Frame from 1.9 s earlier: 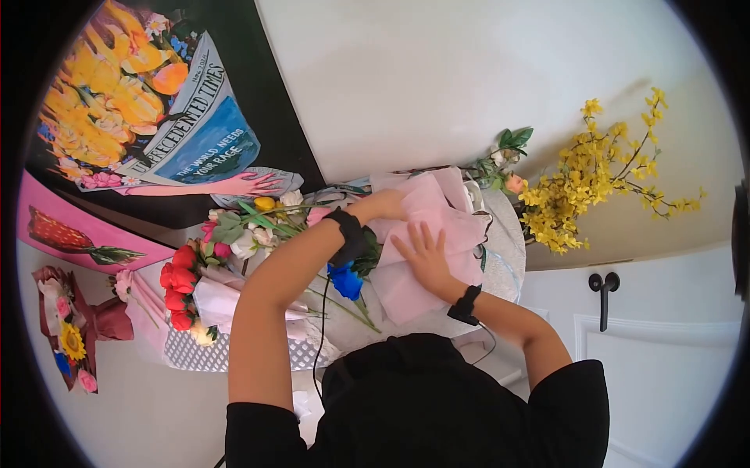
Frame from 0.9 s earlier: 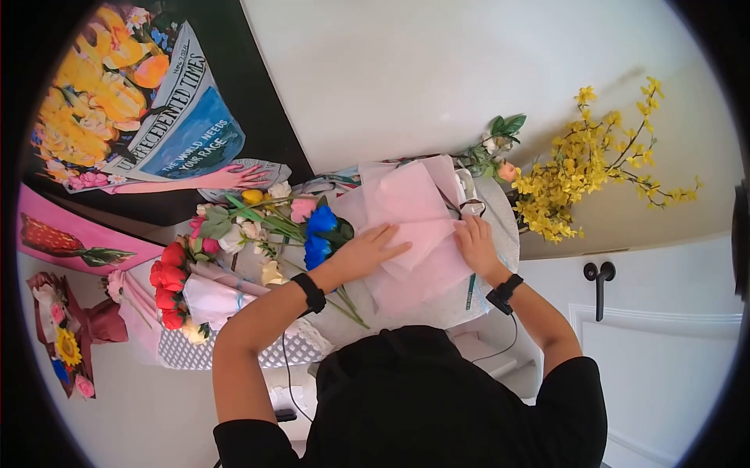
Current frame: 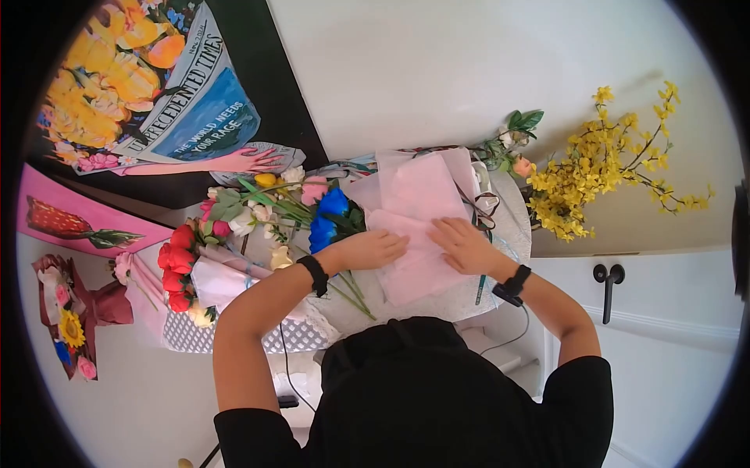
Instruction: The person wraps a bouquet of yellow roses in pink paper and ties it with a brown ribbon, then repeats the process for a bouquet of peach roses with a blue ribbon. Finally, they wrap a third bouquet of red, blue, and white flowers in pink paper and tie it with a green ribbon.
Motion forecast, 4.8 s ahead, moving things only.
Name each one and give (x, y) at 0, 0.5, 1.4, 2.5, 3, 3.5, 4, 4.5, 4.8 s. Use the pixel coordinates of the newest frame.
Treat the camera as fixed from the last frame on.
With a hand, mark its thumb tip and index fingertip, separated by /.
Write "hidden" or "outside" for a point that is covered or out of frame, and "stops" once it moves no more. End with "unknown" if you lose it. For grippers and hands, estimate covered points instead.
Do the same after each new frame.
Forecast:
bunch of blue roses: (332, 220) (332, 220) (326, 178) (337, 189) (336, 188) (343, 174) (347, 187) (354, 171) (353, 124)
pink wrapping paper sheet: (412, 240) (401, 247) (406, 225) (392, 234) (403, 236) (393, 247) (392, 246) (397, 231) (402, 198)
left hand: (385, 255)/(403, 247) (383, 258)/(399, 240) (385, 222)/(381, 213) (386, 246)/(396, 227) (384, 239)/(393, 219) (347, 195)/(348, 173) (347, 185)/(348, 169) (317, 170)/(326, 162) (393, 199)/(390, 176)
right hand: (447, 259)/(433, 231) (421, 264)/(404, 237) (424, 239)/(413, 227) (416, 251)/(404, 230) (405, 237)/(398, 239) (389, 252)/(384, 250) (391, 254)/(382, 244) (398, 237)/(390, 224) (399, 206)/(388, 190)

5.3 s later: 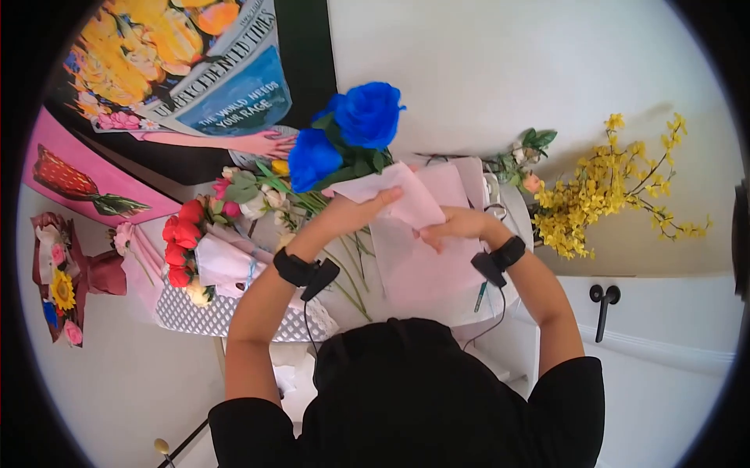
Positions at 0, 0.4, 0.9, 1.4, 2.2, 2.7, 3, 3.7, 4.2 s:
bunch of blue roses: (347, 137) (293, 138) (222, 113) (260, 118) (286, 100) (383, 79) (395, 104) (443, 96) (436, 103)
pink wrapping paper sheet: (401, 201) (401, 179) (327, 149) (346, 173) (350, 187) (413, 200) (416, 210) (428, 207) (439, 209)
brown ribbon: (496, 212) (496, 212) (489, 219) (477, 194) (484, 159) (443, 213) (368, 260) (379, 225) (387, 222)
left hand: (399, 191)/(409, 177) (392, 170)/(391, 178) (312, 139)/(312, 148) (332, 161)/(334, 176) (341, 165)/(342, 166) (414, 183)/(422, 167) (417, 192)/(423, 176) (385, 217)/(390, 228) (382, 227)/(401, 212)
right hand: (421, 235)/(421, 240) (437, 215)/(442, 214) (493, 215)/(500, 214) (473, 208)/(475, 207) (498, 160)/(500, 160) (452, 199)/(422, 197) (406, 223)/(391, 194) (419, 206)/(408, 185) (431, 211)/(417, 191)

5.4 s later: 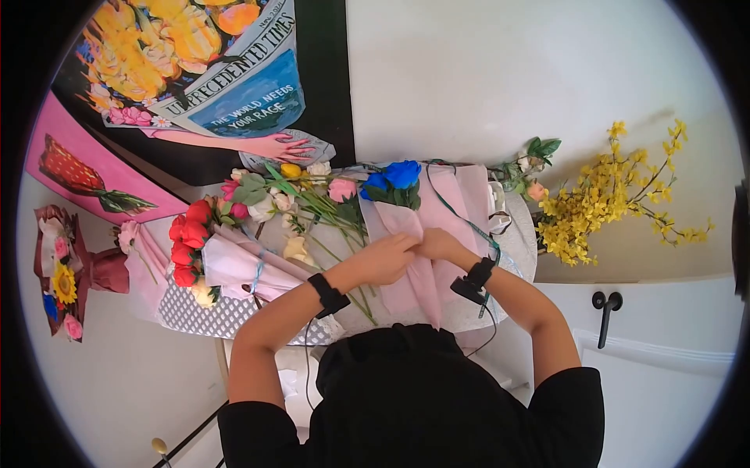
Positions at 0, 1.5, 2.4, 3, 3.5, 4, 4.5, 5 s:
left hand: (405, 264)/(406, 257) (417, 237)/(415, 247) (405, 240)/(410, 237) (410, 251)/(408, 246) (406, 259)/(409, 252) (400, 243)/(407, 233) (401, 245)/(412, 238) (403, 248)/(406, 237)
right hand: (407, 253)/(421, 253) (413, 249)/(407, 244) (413, 243)/(413, 241) (417, 242)/(418, 238) (414, 248)/(413, 240) (414, 253)/(411, 248) (414, 248)/(411, 244) (414, 258)/(409, 250)

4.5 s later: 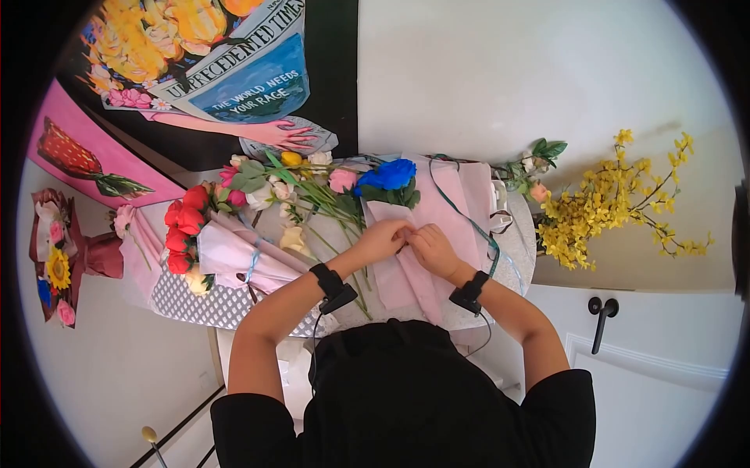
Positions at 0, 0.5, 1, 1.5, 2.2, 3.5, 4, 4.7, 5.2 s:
left hand: (401, 240)/(412, 233) (402, 243)/(405, 232) (399, 234)/(406, 229) (400, 243)/(405, 240) (393, 252)/(400, 248) (384, 263)/(394, 253) (385, 259)/(387, 254) (398, 249)/(403, 241) (402, 257)/(402, 253)
right hand: (413, 243)/(411, 240) (413, 253)/(408, 246) (410, 246)/(409, 243) (409, 245)/(410, 242) (423, 254)/(421, 249) (416, 258)/(418, 255) (404, 252)/(402, 253) (401, 252)/(409, 253) (406, 249)/(407, 244)

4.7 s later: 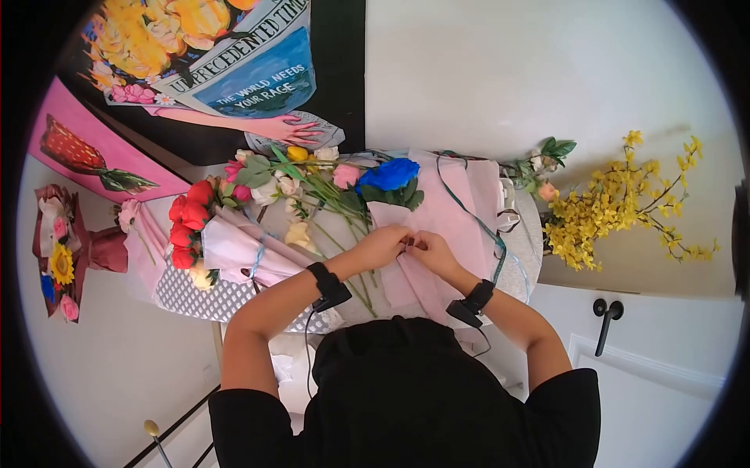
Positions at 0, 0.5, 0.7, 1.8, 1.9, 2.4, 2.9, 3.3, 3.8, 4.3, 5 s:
bunch of blue roses: (389, 180) (389, 180) (389, 180) (389, 180) (389, 180) (389, 180) (389, 180) (389, 180) (389, 180) (388, 178) (331, 135)
pink wrapping paper sheet: (412, 260) (412, 260) (412, 260) (412, 260) (412, 260) (412, 260) (412, 260) (412, 260) (412, 260) (408, 250) (373, 235)
brown ribbon: (408, 245) (417, 241) (415, 243) (408, 246) (407, 247) (404, 249) (407, 253) (407, 246) (409, 249) (410, 249) (387, 233)
left hand: (404, 246)/(410, 238) (409, 255)/(408, 250) (401, 256)/(405, 252) (405, 249)/(408, 245) (402, 248)/(406, 244) (404, 242)/(410, 241) (405, 244)/(411, 243) (403, 244)/(406, 241) (400, 244)/(403, 238) (378, 216)/(371, 217) (333, 165)/(348, 157)
right hand: (407, 249)/(415, 250) (413, 247)/(414, 241) (412, 249)/(413, 242) (409, 252)/(407, 241) (406, 254)/(406, 241) (408, 256)/(403, 245) (413, 255)/(408, 247) (414, 257)/(407, 249) (418, 270)/(411, 264) (411, 234)/(412, 225) (391, 259)/(379, 261)

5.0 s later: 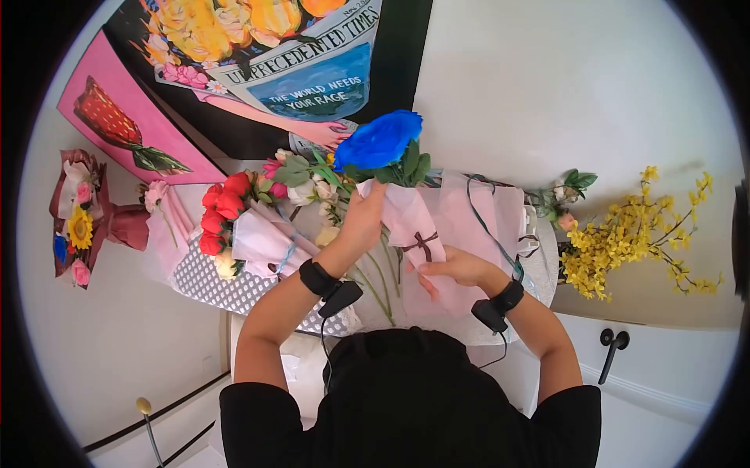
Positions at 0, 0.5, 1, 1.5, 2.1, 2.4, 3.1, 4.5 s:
bunch of blue roses: (381, 146) (339, 133) (304, 142) (196, 181) (198, 183) (228, 154) (258, 164) (260, 150)
pink wrapping paper sheet: (418, 240) (395, 211) (385, 203) (284, 210) (278, 216) (291, 211) (299, 208) (287, 195)
brown ribbon: (420, 245) (401, 219) (382, 203) (281, 208) (276, 214) (299, 213) hidden hidden
left hand: (377, 175)/(390, 170) (342, 152)/(367, 143) (364, 162)/(376, 163) (229, 175)/(225, 165) (227, 196)/(220, 193) (253, 196)/(247, 192) (250, 150)/(248, 150) (273, 188)/(272, 187)
right hand: (421, 268)/(408, 270) (424, 254)/(419, 254) (434, 241)/(435, 223) (356, 241)/(358, 231) (327, 254)/(330, 235) (314, 238)/(316, 220) (299, 228)/(308, 191) (279, 209)/(296, 184)

